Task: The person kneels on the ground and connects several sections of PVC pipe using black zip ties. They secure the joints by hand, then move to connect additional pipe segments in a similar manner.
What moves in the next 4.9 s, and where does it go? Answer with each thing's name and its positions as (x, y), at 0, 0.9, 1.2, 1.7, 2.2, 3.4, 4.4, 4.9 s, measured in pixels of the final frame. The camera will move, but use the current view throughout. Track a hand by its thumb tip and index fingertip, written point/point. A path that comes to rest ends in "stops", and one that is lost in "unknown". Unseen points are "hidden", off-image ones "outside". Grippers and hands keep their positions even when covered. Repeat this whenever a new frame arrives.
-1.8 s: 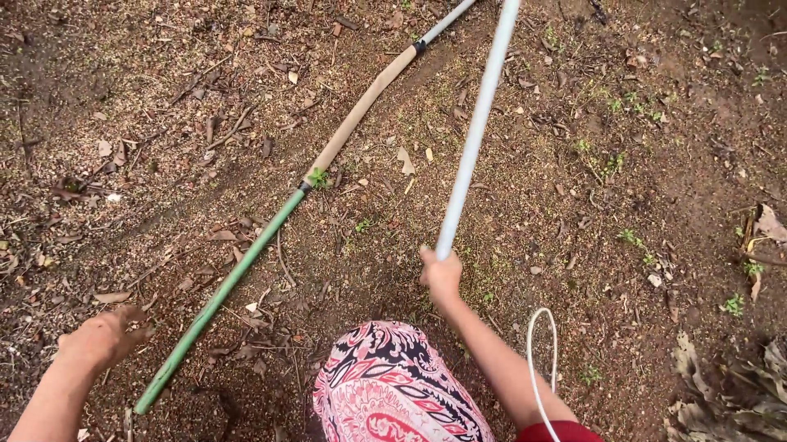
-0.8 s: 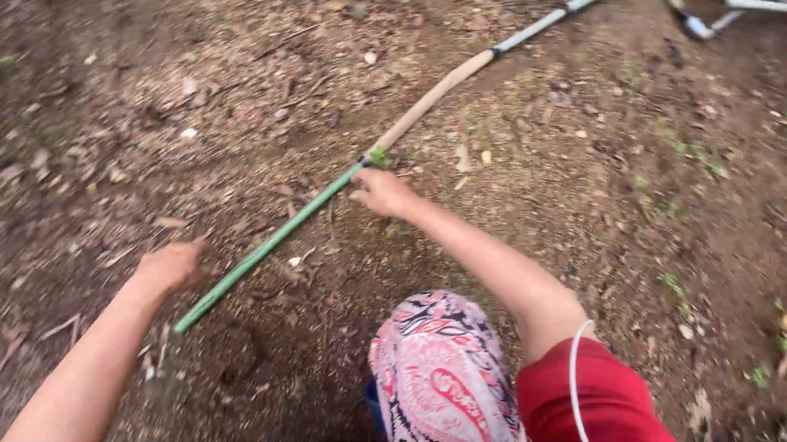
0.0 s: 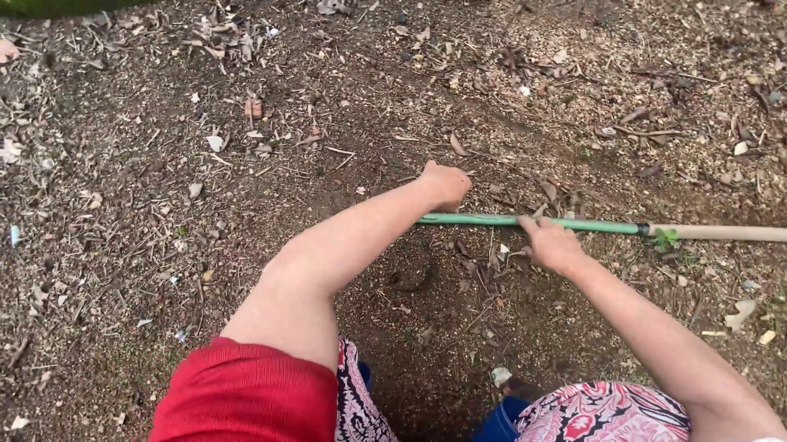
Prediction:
green pipe: (523, 221) (514, 201) (516, 185) (517, 204) (517, 204) (504, 208) (507, 204) (518, 158)
long grey pipe with tan hose end: (738, 233) outside outside outside outside outside outside outside
black rubber tie strip: (643, 230) (661, 220) (658, 209) (637, 219) (637, 219) (620, 224) (614, 220) (627, 196)
left hand: (458, 210)/(459, 195) (465, 212)/(474, 196) (464, 189)/(464, 181) (449, 166)/(442, 151) (578, 147)/(575, 109) (530, 209)/(536, 197) (531, 190)/(521, 183) (689, 201)/(673, 210)
right hand: (525, 250)/(521, 223) (561, 218)/(552, 198) (678, 302)/(681, 288) (728, 369)/(739, 321) (758, 372)/(758, 330) (732, 304)/(752, 319) (670, 236)/(659, 221) (689, 213)/(681, 198)

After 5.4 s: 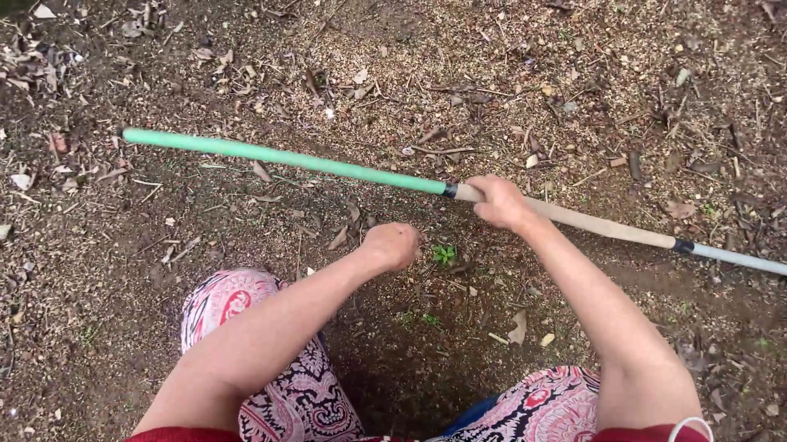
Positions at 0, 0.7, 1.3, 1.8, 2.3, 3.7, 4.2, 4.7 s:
green pipe: (288, 158) (257, 95) (331, 102) (330, 110) (253, 134) (318, 118) (327, 108) (321, 105)
long grey pipe with tan hose end: (621, 232) (649, 258) (656, 256) (661, 254) (668, 271) (653, 268) (658, 276) (654, 271)
black rubber tie strip: (450, 189) (485, 184) (513, 171) (509, 180) (486, 199) (509, 196) (491, 197) (492, 206)
black rubber tie strip: (684, 246) (704, 270) (698, 269) (694, 268) (714, 282) (691, 277) (707, 287) (703, 281)
left hand: (412, 252)/(409, 254) (485, 208)/(483, 199) (491, 196)/(492, 208) (491, 208)/(490, 214) (462, 206)/(470, 203) (503, 204)/(502, 187) (492, 181)/(493, 178) (498, 191)/(494, 185)
right hand: (478, 212)/(463, 188) (511, 229)/(494, 198) (526, 199)/(518, 173) (522, 210)/(512, 178) (516, 247)/(494, 218) (505, 191)/(510, 200) (477, 245)/(469, 241) (485, 306)/(491, 312)

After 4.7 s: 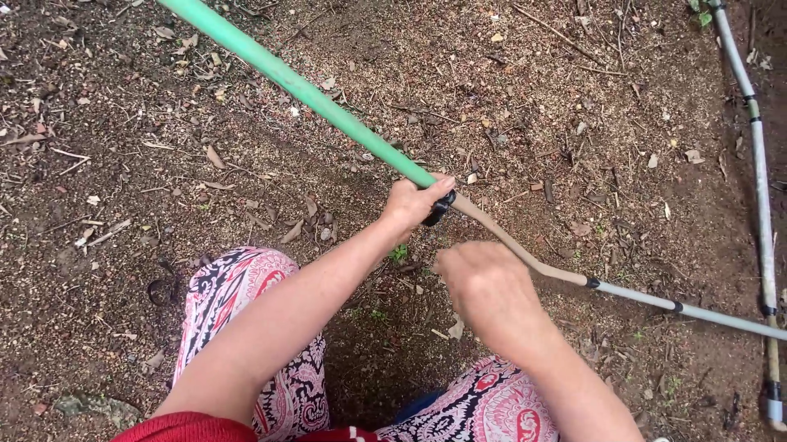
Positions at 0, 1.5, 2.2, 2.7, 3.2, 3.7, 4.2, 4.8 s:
green pipe: (301, 90) (253, 116) (351, 105) (346, 96) (355, 102) (367, 102) (343, 100) (475, 78)
long grey pipe with tan hose end: (559, 275) (572, 300) (571, 293) (568, 297) (568, 283) (532, 278) (573, 287) (559, 263)
black rubber tie strip: (439, 207) (448, 218) (465, 194) (444, 200) (452, 198) (457, 216) (462, 208) (411, 259)
black rubber tie strip: (593, 282) (588, 302) (586, 296) (592, 302) (584, 287) (587, 290) (584, 289) (591, 287)
left hand: (452, 183)/(446, 182) (452, 199)/(441, 187) (465, 211)/(468, 185) (448, 181)/(443, 175) (457, 185)/(450, 174) (469, 204)/(468, 193) (456, 229)/(450, 218) (397, 258)/(390, 259)
right hand: (445, 269)/(448, 278) (451, 221)/(458, 228) (470, 190)/(470, 188) (446, 234)/(436, 229) (463, 211)/(463, 205) (466, 218)/(461, 200) (468, 238)/(461, 214) (518, 199)/(520, 171)

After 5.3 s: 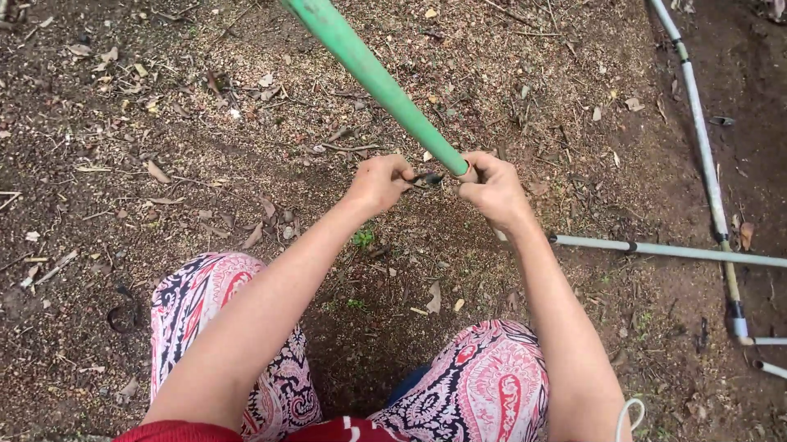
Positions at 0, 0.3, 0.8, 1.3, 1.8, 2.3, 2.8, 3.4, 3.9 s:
green pipe: (379, 83) (353, 84) (297, 129) (240, 83) (237, 94) (240, 93) (211, 88) (336, 106) (501, 134)
long grey pipe with tan hose end: (568, 241) (559, 240) (535, 233) (530, 231) (529, 232) (533, 231) (526, 239) (534, 251) (514, 249)
black rubber tie strip: (425, 179) (414, 198) (380, 195) (411, 212) (384, 247) stops
black rubber tie strip: (553, 238) (548, 238) (564, 235) (550, 232) (551, 233) (556, 233) (559, 241) (572, 253) (543, 250)
left hand: (406, 189)/(410, 182) (405, 192)/(407, 189) (390, 182)/(388, 182) (398, 205)/(413, 196) (416, 225)/(415, 216) (423, 149)/(400, 116) (200, 29)/(227, 73) (414, 139)/(412, 149) (378, 246)/(367, 229)
right hand: (458, 200)/(450, 169) (450, 201)/(438, 174) (431, 201)/(417, 176) (436, 202)/(420, 176) (433, 203)/(417, 178) (433, 206)/(418, 182) (405, 204)/(405, 199) (380, 203)/(381, 187) (508, 175)/(503, 177)

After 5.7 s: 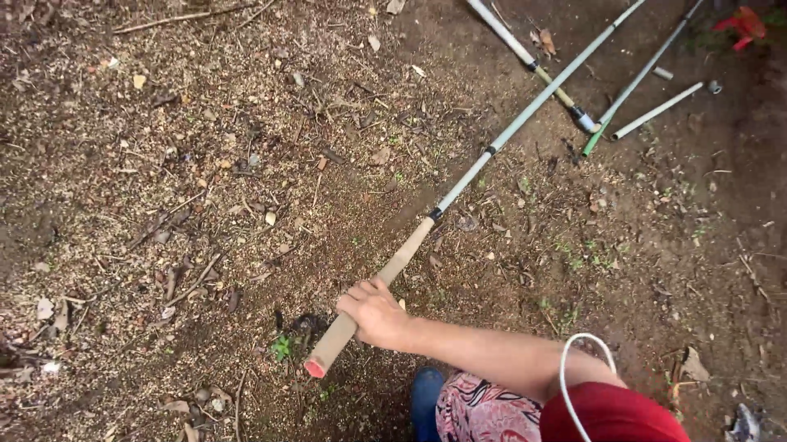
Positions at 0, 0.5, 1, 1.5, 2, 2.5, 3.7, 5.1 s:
long grey pipe with tan hose end: (412, 243) (492, 250) (718, 279) (774, 77) outside outside outside outside
black rubber tie strip: (435, 215) (515, 214) (756, 227) outside outside outside (698, 22) outside
right hand: (366, 320)/(344, 318) (441, 339)/(422, 313) (635, 375)/(624, 351) outside/(779, 101) outside outside outside outside

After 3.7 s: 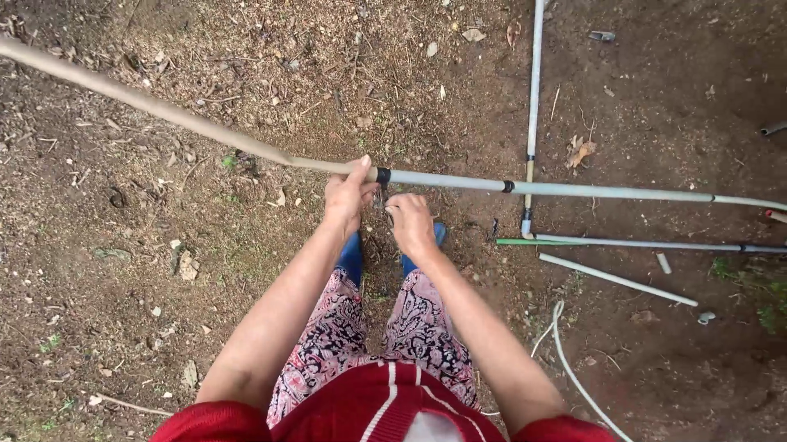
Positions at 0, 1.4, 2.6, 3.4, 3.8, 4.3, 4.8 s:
long grey pipe with tan hose end: (330, 167) (334, 181) (337, 181) (337, 194) (336, 197) (333, 195) (338, 181)
black rubber tie strip: (384, 178) (411, 174) (399, 188) (396, 188) (396, 198) (388, 175) (389, 215)
left hand: (371, 157)/(364, 161) (382, 171)/(376, 173) (389, 171)/(380, 175) (389, 186)/(381, 185) (385, 191)/(377, 188) (376, 186)/(370, 186) (371, 170)/(366, 179)
right hand: (392, 208)/(386, 205) (410, 177)/(411, 175) (395, 168)/(399, 171) (391, 153)/(388, 144) (381, 177)/(387, 197) (383, 152)/(380, 138) (375, 247)/(370, 242)

